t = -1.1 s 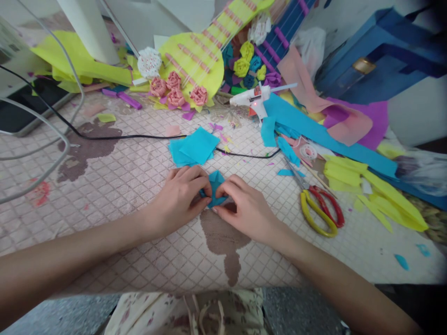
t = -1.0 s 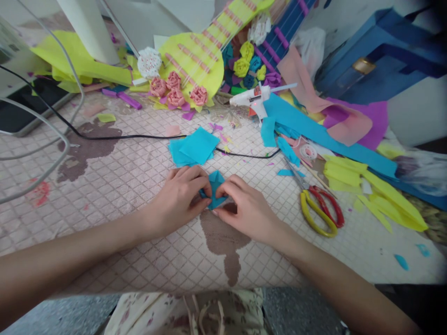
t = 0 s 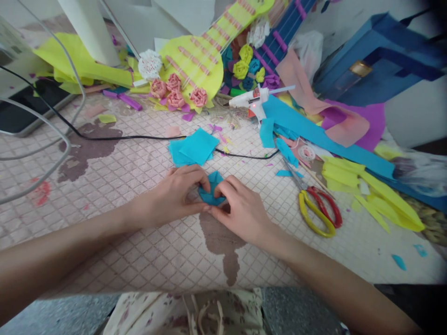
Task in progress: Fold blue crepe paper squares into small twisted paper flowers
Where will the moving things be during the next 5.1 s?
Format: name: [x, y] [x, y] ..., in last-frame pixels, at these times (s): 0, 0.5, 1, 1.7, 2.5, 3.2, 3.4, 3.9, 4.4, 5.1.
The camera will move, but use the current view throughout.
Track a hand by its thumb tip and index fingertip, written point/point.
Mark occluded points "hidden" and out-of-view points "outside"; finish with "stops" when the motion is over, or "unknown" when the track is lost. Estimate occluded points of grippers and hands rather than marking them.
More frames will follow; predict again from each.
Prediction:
left hand: [209, 205]/[207, 196] [205, 192]/[204, 190] [208, 198]/[206, 192] [199, 200]/[208, 198] [200, 201]/[200, 204] [205, 198]/[206, 201] stops
right hand: [210, 205]/[217, 200] [209, 207]/[218, 200] [227, 198]/[224, 199] [226, 206]/[219, 204] [226, 205]/[226, 207] [221, 203]/[223, 204] stops

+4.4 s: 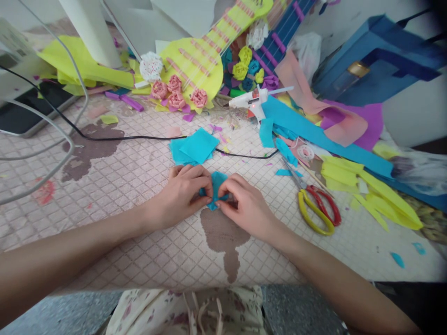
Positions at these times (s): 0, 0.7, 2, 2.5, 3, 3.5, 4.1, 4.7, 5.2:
left hand: [207, 194]/[208, 198] [208, 195]/[206, 198] [208, 195]/[207, 197] [208, 195]/[207, 199] [208, 198]/[207, 197] [213, 214]/[210, 196] [205, 196]/[205, 197] stops

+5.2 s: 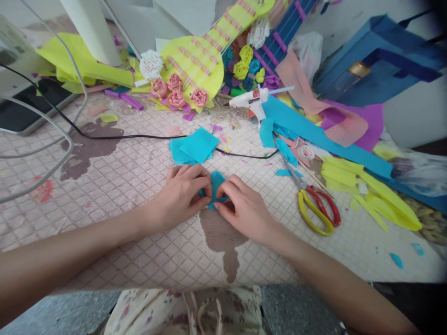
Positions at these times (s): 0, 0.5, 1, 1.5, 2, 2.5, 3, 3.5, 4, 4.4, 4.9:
left hand: [207, 196]/[207, 199] [209, 211]/[207, 198] [210, 204]/[208, 193] [200, 194]/[206, 193] [214, 204]/[208, 190] [204, 183]/[208, 180] [211, 180]/[209, 181] [219, 193]/[214, 172] [214, 179]/[211, 179] [209, 197]/[211, 182] [209, 193]/[209, 181]
right hand: [219, 203]/[219, 202] [217, 215]/[220, 202] [218, 214]/[220, 201] [224, 199]/[223, 198] [232, 194]/[235, 186] [234, 186]/[220, 184] [229, 185]/[224, 176] [234, 175]/[236, 179] [233, 182]/[232, 175] [235, 180]/[232, 177] [235, 189]/[232, 179]

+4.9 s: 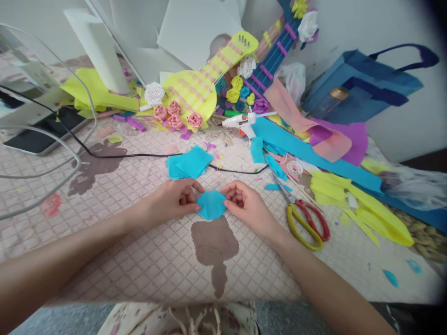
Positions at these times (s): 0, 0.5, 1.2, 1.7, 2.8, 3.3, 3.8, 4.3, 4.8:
left hand: [200, 207]/[201, 196] [194, 203]/[193, 203] [201, 218]/[204, 216] [200, 214]/[203, 214] [201, 208]/[200, 212] [203, 207]/[200, 210] [200, 207]/[199, 211] [199, 207]/[200, 207] [198, 206]/[205, 210]
right hand: [225, 204]/[222, 195] [232, 209]/[229, 206] [222, 213]/[220, 217] [224, 213]/[221, 216] [223, 210]/[223, 214] [223, 211]/[225, 214] [224, 211]/[224, 214] [224, 210]/[222, 209] [218, 210]/[219, 211]

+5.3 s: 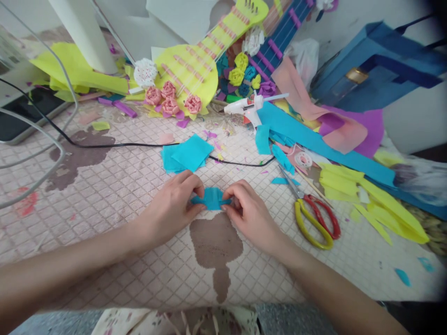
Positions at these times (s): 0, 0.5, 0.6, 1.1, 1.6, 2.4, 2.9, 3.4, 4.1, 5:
left hand: [200, 202]/[200, 198] [201, 193]/[198, 185] [202, 193]/[200, 187] [201, 196]/[198, 197] [212, 209]/[210, 188] [211, 179]/[205, 175] [210, 190]/[203, 188] [192, 199]/[197, 203] [196, 200]/[198, 207] [196, 197]/[196, 202]
right hand: [228, 205]/[224, 202] [234, 194]/[230, 194] [230, 198]/[228, 194] [225, 202]/[226, 193] [226, 186]/[228, 184] [215, 196]/[216, 193] [223, 200]/[220, 190] [226, 202]/[219, 203] [223, 203]/[218, 204] [222, 201]/[222, 205]

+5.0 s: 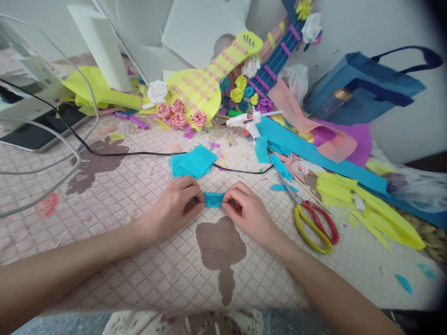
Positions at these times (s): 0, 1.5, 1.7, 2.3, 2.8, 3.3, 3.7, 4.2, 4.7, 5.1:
left hand: [202, 201]/[202, 206] [201, 200]/[199, 204] [200, 200]/[200, 204] [199, 201]/[200, 203] [200, 199]/[206, 196] [199, 199]/[208, 200] stops
right hand: [226, 206]/[226, 209] [226, 205]/[227, 208] [225, 204]/[226, 207] [224, 203]/[228, 207] [225, 203]/[225, 204] [228, 202]/[224, 202] [219, 201]/[223, 197] [224, 202]/[225, 196] [223, 208]/[219, 199] [224, 205]/[219, 203]

